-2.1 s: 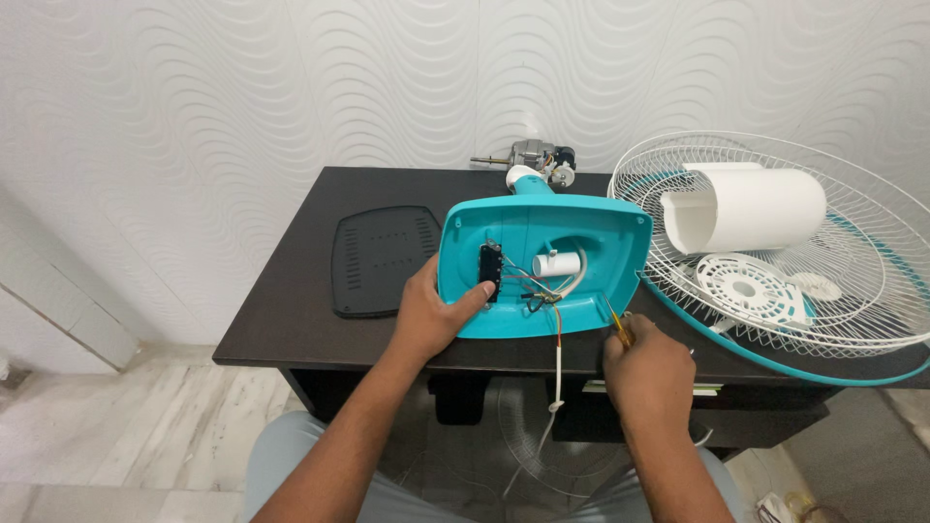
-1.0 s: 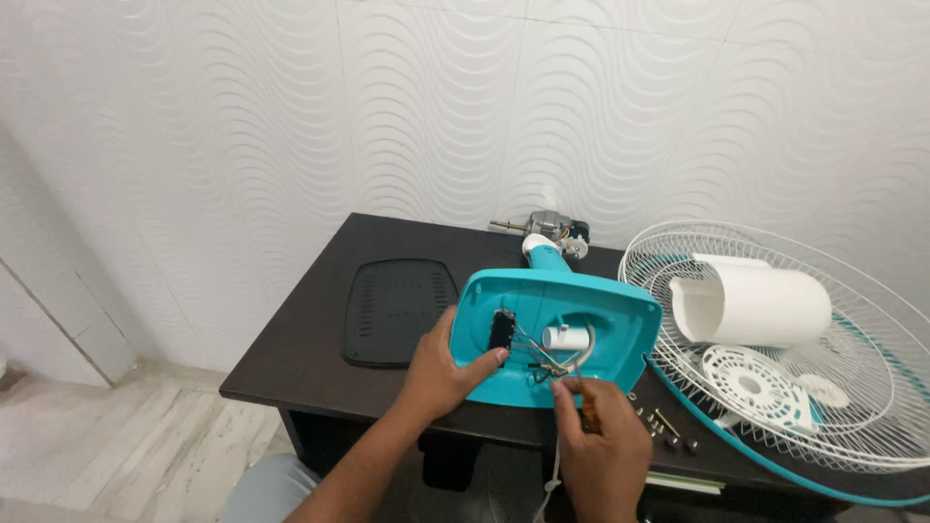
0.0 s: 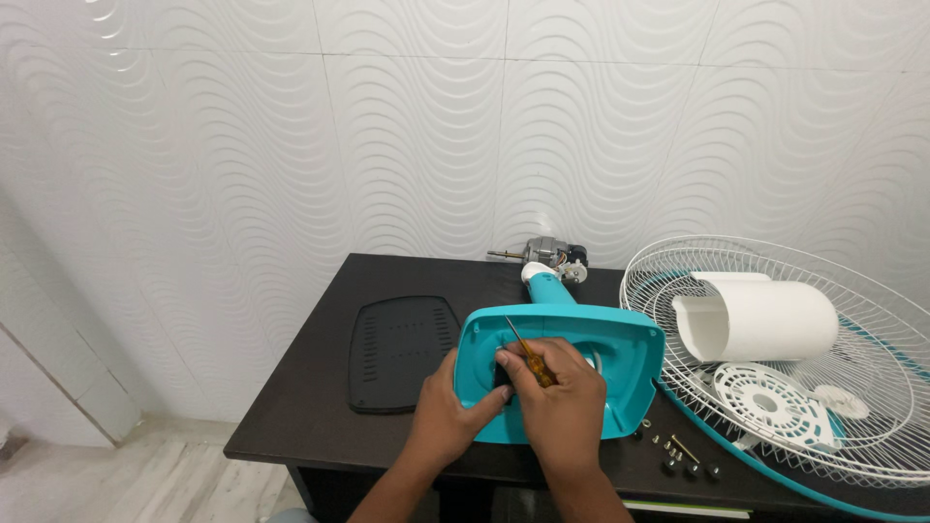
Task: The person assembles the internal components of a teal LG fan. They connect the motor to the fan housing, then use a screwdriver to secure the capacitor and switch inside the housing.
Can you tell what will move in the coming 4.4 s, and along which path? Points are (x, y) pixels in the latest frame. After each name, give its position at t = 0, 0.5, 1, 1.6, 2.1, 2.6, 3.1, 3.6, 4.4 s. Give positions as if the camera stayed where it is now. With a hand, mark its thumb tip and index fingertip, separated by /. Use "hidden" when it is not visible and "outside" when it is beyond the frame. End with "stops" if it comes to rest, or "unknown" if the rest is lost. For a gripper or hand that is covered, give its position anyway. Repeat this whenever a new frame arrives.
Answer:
teal fan base housing with motor: (570, 334) (580, 337) (585, 345) (579, 342) (580, 343) (583, 343) (585, 355) stops

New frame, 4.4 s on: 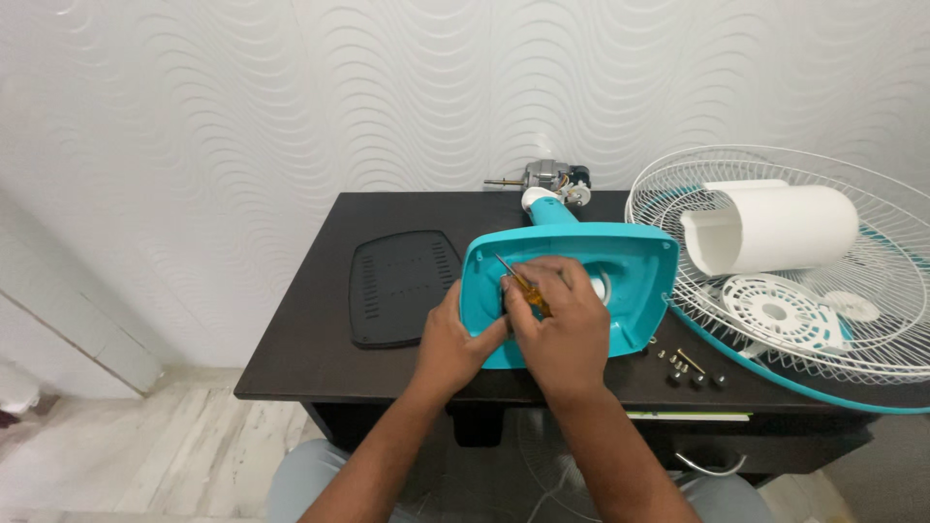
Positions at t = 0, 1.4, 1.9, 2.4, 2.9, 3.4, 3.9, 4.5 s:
teal fan base housing with motor: (593, 276) (588, 276) (586, 278) (584, 276) (575, 272) (567, 291) stops
yellow-handled screwdriver: (527, 291) (519, 285) (516, 288) (522, 291) (539, 306) (554, 326) (547, 322) (548, 320)
left hand: (512, 319)/(491, 295) (509, 289)/(482, 253) (508, 295)/(472, 251) (512, 302)/(472, 251) (520, 303)/(472, 250) (520, 304)/(475, 255) stops
right hand: (508, 284)/(518, 265) (502, 282)/(514, 280) (501, 288)/(508, 276) (506, 291)/(513, 277) (520, 303)/(544, 281) (547, 338)/(554, 306) (543, 333)/(547, 301) (536, 332)/(554, 309)

